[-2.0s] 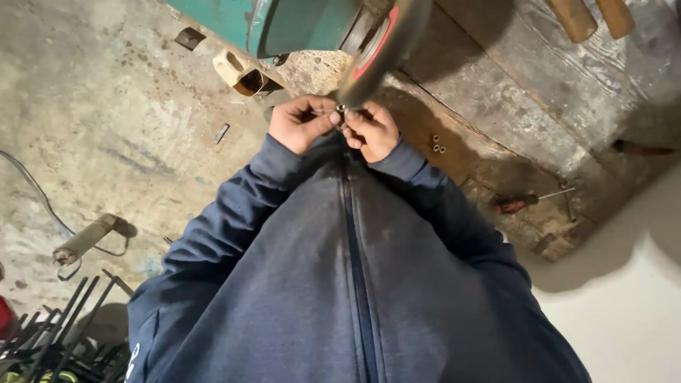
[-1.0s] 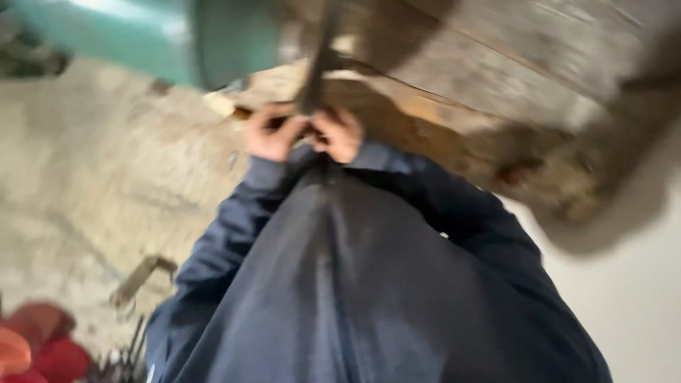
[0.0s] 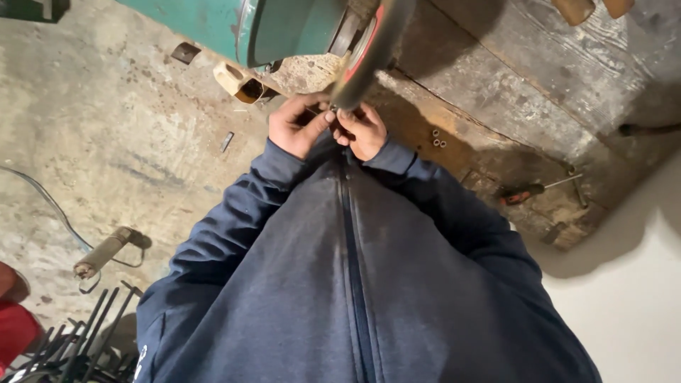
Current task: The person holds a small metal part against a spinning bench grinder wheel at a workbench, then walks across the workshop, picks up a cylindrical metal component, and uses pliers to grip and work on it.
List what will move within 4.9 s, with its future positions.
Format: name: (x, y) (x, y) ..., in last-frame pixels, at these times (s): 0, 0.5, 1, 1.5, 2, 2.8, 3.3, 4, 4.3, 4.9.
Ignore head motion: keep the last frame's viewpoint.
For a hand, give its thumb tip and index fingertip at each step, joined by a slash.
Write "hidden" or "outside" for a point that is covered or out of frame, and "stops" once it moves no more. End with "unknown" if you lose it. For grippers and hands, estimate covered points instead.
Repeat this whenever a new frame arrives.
small steel nut: (436, 133) (436, 133) (436, 133) (436, 133) (423, 144) (346, 130) (352, 113) (358, 114) (350, 123) (349, 116)
left hand: (331, 114)/(326, 96) (249, 129)/(250, 129) (253, 121)/(248, 123) (294, 145)/(290, 157) (369, 166)/(366, 157) (340, 134)/(340, 123) (349, 115)/(343, 110) (353, 118)/(343, 117) (348, 132)/(346, 124) (344, 125)/(342, 131)
right hand: (344, 109)/(333, 106) (338, 133)/(332, 131) (366, 160)/(363, 157) (468, 143)/(479, 134) (429, 149)/(424, 138) (354, 125)/(348, 123) (360, 115)/(354, 115) (364, 116)/(356, 118) (356, 123)/(353, 124) (355, 122)/(349, 110)

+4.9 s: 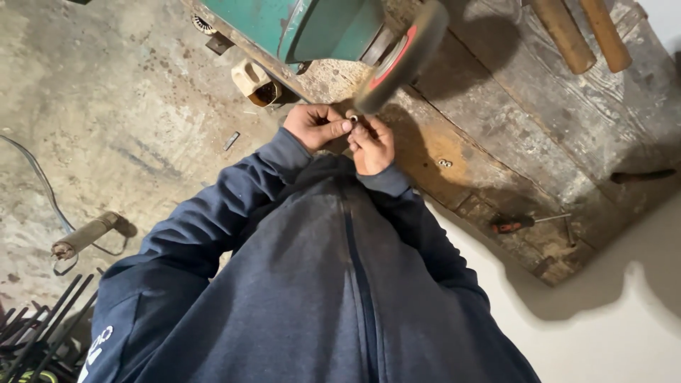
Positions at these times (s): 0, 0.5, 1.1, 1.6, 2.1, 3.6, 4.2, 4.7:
left hand: (348, 125)/(345, 131) (343, 120)/(341, 122) (345, 123)/(350, 119) (349, 122)/(347, 111) (350, 120)/(346, 114) (352, 121)/(347, 118) (354, 115)/(347, 112) (355, 116)/(351, 104)
right hand: (358, 126)/(354, 115) (366, 117)/(360, 107) (366, 128)/(362, 117) (360, 122)/(356, 119) (364, 118)/(358, 120) (360, 121)/(358, 119) (365, 115)/(360, 122) (369, 117)/(362, 120)

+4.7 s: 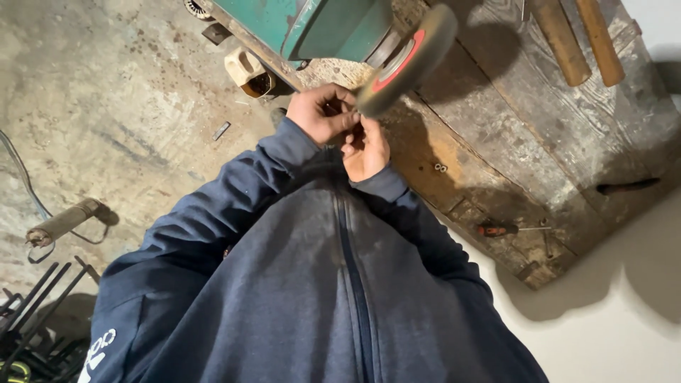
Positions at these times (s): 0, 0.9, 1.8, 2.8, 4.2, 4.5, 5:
left hand: (356, 116)/(352, 104) (356, 113)/(348, 111) (350, 117)/(342, 112) (357, 115)/(348, 114) (259, 118)/(255, 112) (266, 135)/(266, 129) (305, 147)/(304, 139)
right hand: (368, 116)/(361, 119) (367, 115)/(360, 116) (363, 114)/(354, 115) (370, 114)/(370, 115) (387, 170)/(382, 165) (435, 181)/(437, 177) (448, 171)/(460, 159)

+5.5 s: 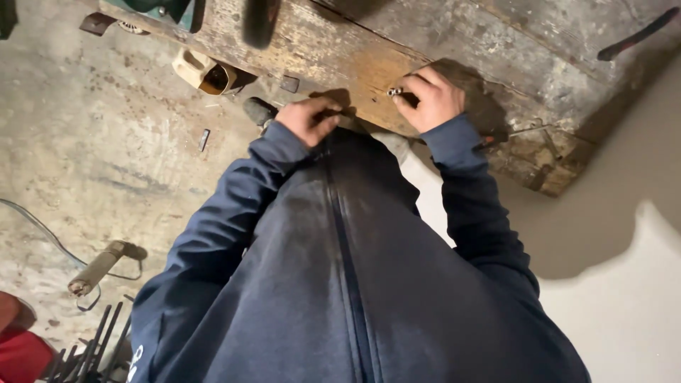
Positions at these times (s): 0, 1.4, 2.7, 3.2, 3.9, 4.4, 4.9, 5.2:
small steel nut: (398, 91) (271, 63) (260, 65) (258, 89) (273, 56) (271, 53) (266, 55) (266, 61)
left hand: (336, 120)/(338, 108) (261, 68)/(260, 59) (252, 70)/(247, 57) (249, 91)/(254, 77) (262, 56)/(253, 51) (256, 55)/(246, 47) (253, 58)/(243, 48) (254, 69)/(250, 57)
right hand: (397, 96)/(401, 87) (283, 67)/(276, 64) (276, 68)/(273, 69) (271, 88)/(269, 88) (289, 59)/(278, 72) (288, 56)/(278, 73) (286, 59)/(279, 63) (280, 64)/(279, 60)

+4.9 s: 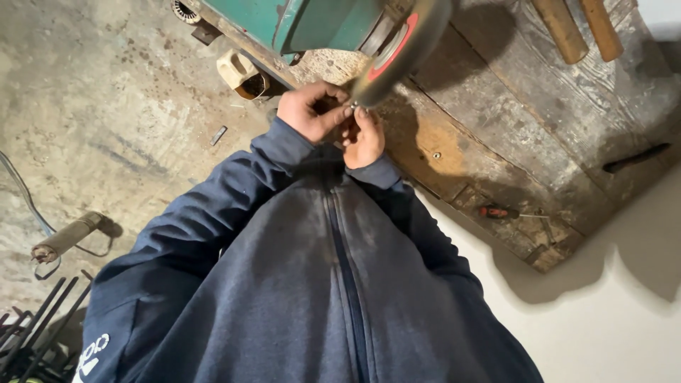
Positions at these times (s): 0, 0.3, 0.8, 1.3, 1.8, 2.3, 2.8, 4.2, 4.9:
left hand: (349, 107)/(342, 97) (349, 118)/(348, 107) (347, 117)/(348, 109) (345, 115)/(343, 108) (352, 113)/(348, 108) (347, 108)/(342, 109) (350, 108)/(346, 104) (351, 107)/(348, 105) (350, 107)/(349, 110)

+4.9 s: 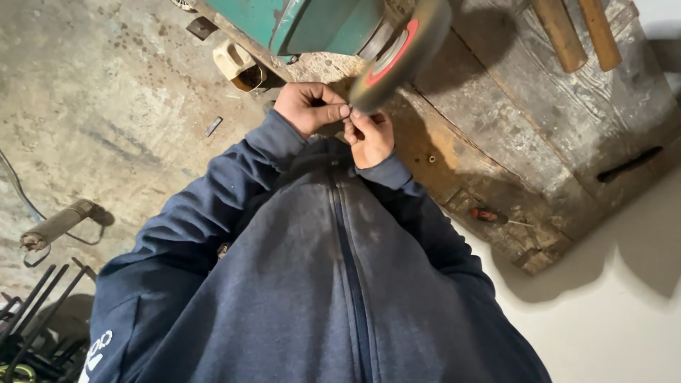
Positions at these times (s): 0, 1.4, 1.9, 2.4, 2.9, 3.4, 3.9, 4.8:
small steel nut: (432, 159) (432, 159) (422, 156) (411, 154) (350, 135) (339, 118) (345, 103) (345, 104)
left hand: (346, 110)/(345, 113) (245, 122)/(240, 117) (278, 134)/(275, 129) (364, 157)/(367, 145) (346, 143)/(342, 126) (332, 124)/(333, 117) (339, 105)/(335, 102) (337, 106)/(333, 103)
right hand: (356, 112)/(355, 110) (368, 162)/(364, 155) (455, 169)/(465, 160) (411, 158)/(414, 148) (360, 135)/(354, 125) (346, 123)/(344, 114) (355, 109)/(346, 107) (354, 110)/(350, 106)

